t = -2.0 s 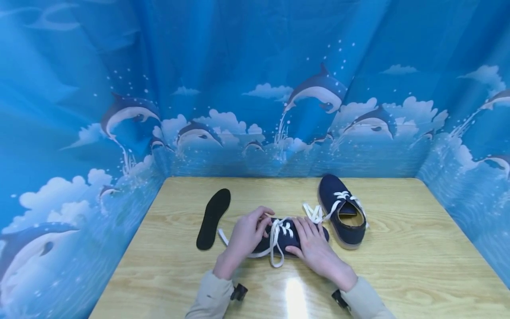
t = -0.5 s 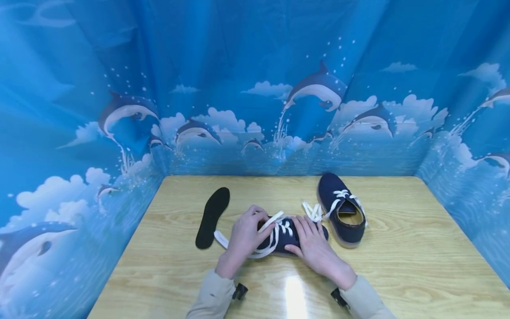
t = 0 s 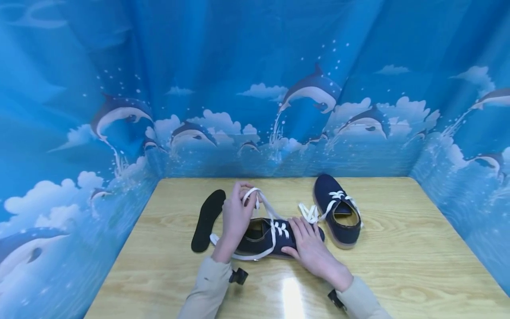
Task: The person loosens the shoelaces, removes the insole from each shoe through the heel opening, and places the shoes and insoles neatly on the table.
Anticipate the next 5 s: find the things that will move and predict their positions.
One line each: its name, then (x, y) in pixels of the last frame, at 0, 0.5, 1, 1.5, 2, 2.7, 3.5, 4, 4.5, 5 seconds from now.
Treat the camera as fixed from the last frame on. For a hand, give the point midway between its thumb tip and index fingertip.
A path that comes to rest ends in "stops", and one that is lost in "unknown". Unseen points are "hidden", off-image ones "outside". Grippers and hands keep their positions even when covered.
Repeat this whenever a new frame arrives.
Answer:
white shoelace: (271, 224) (275, 232) (275, 231) (276, 231) (276, 232) (280, 230) (277, 230) stops
left hand: (255, 189) (267, 208) (274, 224) (274, 225) (275, 223) (278, 233) (274, 228) (271, 223) (272, 229) (271, 239)

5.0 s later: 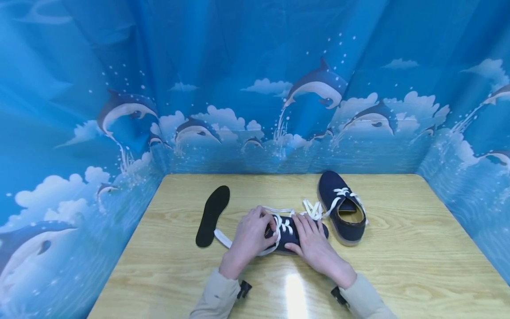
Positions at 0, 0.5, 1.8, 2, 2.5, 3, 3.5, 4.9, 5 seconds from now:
left hand: (275, 235) (274, 235) (275, 217) (277, 222) (271, 216) (261, 202) (274, 225) (270, 210) (267, 204)

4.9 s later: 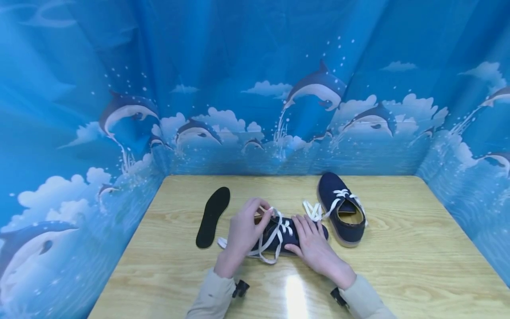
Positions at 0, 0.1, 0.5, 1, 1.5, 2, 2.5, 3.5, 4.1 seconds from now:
left hand: (270, 211) (267, 205) (272, 211) (276, 219) (263, 205) (281, 220) (281, 227) (278, 231) (274, 205)

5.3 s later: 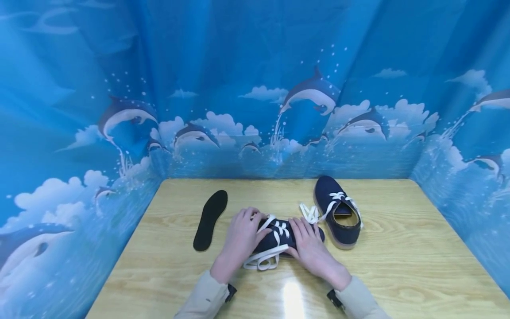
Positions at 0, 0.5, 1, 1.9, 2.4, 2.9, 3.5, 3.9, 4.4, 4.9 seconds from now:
left hand: (268, 222) (267, 212) (267, 219) (271, 202) (270, 228) (270, 199) (259, 216) (261, 223) (254, 229) (262, 227)

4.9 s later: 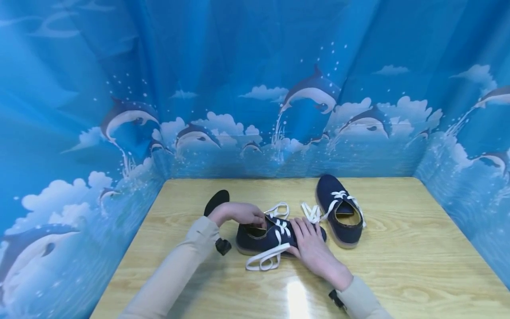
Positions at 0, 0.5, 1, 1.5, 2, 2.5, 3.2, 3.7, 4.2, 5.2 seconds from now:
black insole with pale edge: hidden (260, 229) (257, 229) (255, 227) (248, 221) (250, 223) (235, 214) (226, 200) (226, 216) (233, 222)
left hand: (263, 226) (258, 235) (262, 222) (260, 221) (235, 203) (252, 228) (232, 217) (218, 205) (229, 217) (235, 229)

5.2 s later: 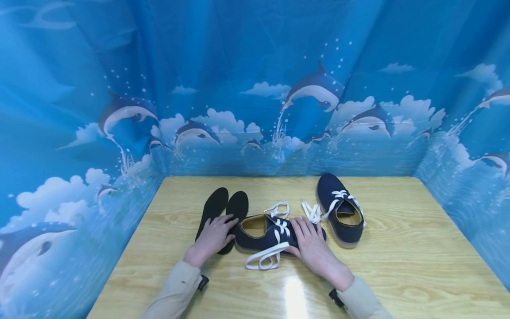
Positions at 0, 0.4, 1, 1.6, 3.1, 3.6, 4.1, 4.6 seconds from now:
navy canvas shoe: (279, 237) (279, 237) (279, 237) (279, 237) (281, 245) stops
white shoelace: (277, 232) (277, 232) (277, 232) (276, 229) (288, 235) stops
left hand: (235, 228) (231, 225) (233, 219) (274, 210) (265, 216) (265, 228) (265, 232) (272, 240)
right hand: (287, 233) (287, 233) (285, 230) (271, 248) (304, 237) (300, 259) (305, 245) (292, 241)

